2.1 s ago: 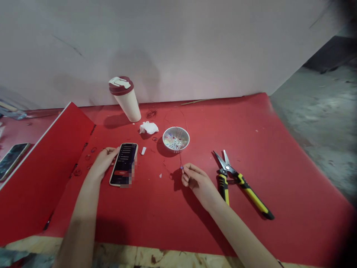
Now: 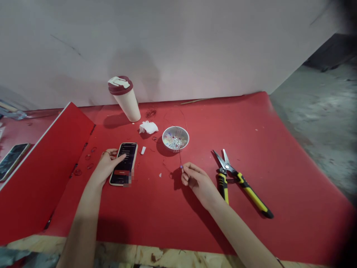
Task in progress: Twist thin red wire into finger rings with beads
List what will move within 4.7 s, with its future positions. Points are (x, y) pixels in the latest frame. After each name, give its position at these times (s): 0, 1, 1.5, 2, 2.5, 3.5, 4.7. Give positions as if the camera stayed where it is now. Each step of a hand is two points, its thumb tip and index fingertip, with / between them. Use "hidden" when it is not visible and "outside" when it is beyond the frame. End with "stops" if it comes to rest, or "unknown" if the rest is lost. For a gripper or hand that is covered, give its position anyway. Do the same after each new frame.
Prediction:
left hand: (126, 154)/(119, 151) (127, 153)/(119, 151) (127, 153)/(119, 151) (127, 153)/(119, 151) (126, 152)/(119, 151) (148, 163)/(153, 166) (140, 162)/(126, 153)

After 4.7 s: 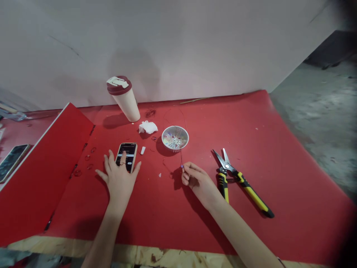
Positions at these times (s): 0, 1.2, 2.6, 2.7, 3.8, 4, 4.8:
thin red wire with purple bead: (182, 167) (183, 167) (179, 169) (180, 169) (178, 174) (178, 173) (176, 172)
left hand: (139, 162)/(125, 154) (124, 158)/(113, 156) (179, 170)/(175, 174) (179, 171)/(176, 175) (177, 174)/(174, 181) (176, 173)/(174, 179) (173, 171)/(171, 178)
right hand: (185, 167)/(188, 174) (185, 166)/(189, 174) (181, 170)/(184, 177) (181, 170)/(184, 176) (179, 173)/(183, 182) (180, 171)/(183, 181) (178, 174)/(176, 178)

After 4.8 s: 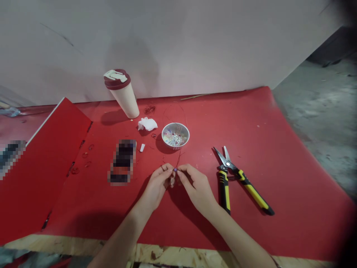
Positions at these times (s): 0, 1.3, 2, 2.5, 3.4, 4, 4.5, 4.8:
left hand: (173, 169)/(171, 175) (174, 171)/(172, 185) (177, 171)/(175, 181) (178, 171)/(176, 179) (174, 174)/(171, 179) (174, 176)/(171, 179) (177, 174)/(172, 180) (178, 170)/(175, 179)
right hand: (178, 171)/(176, 176) (178, 176)/(177, 181) (180, 172)/(182, 179) (182, 168)/(183, 180) (175, 175)/(180, 183) (175, 174)/(179, 183) (177, 172)/(182, 182) (178, 171)/(183, 182)

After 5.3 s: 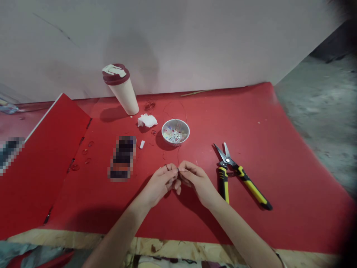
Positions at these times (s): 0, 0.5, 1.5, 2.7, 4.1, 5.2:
thin red wire with purple bead: (178, 171) (180, 171) (178, 172) (179, 174) (178, 172) (174, 179)
left hand: (179, 168)/(173, 177) (178, 174)/(181, 180) (177, 171)/(174, 177) (177, 172)/(174, 179) (176, 171)/(174, 177) (176, 169)/(173, 185)
right hand: (179, 168)/(182, 176) (182, 168)/(185, 177) (180, 169)/(181, 178) (179, 173)/(182, 178) (180, 169)/(182, 178) (178, 179)/(177, 187)

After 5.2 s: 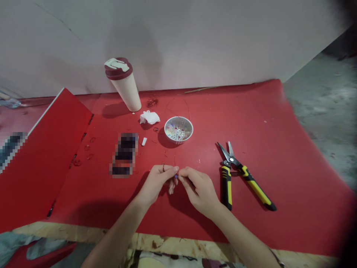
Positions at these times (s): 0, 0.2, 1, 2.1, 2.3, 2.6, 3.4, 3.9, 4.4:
thin red wire with purple bead: (176, 176) (175, 177) (181, 172) (179, 174) (179, 174) (181, 175) (182, 167) (180, 171) (181, 172)
left hand: (179, 166)/(175, 183) (179, 167)/(174, 182) (179, 171)/(177, 179) (174, 172)/(174, 184) (176, 172)/(175, 183) (176, 175)/(180, 177) (176, 168)/(176, 173) (178, 171)/(176, 178) (175, 173)/(179, 180)
right hand: (181, 177)/(180, 185) (179, 178)/(178, 187) (184, 172)/(184, 179) (182, 175)/(183, 183) (183, 174)/(183, 182) (185, 174)/(184, 183) (184, 167)/(187, 174) (184, 171)/(185, 179) (185, 173)/(185, 181)

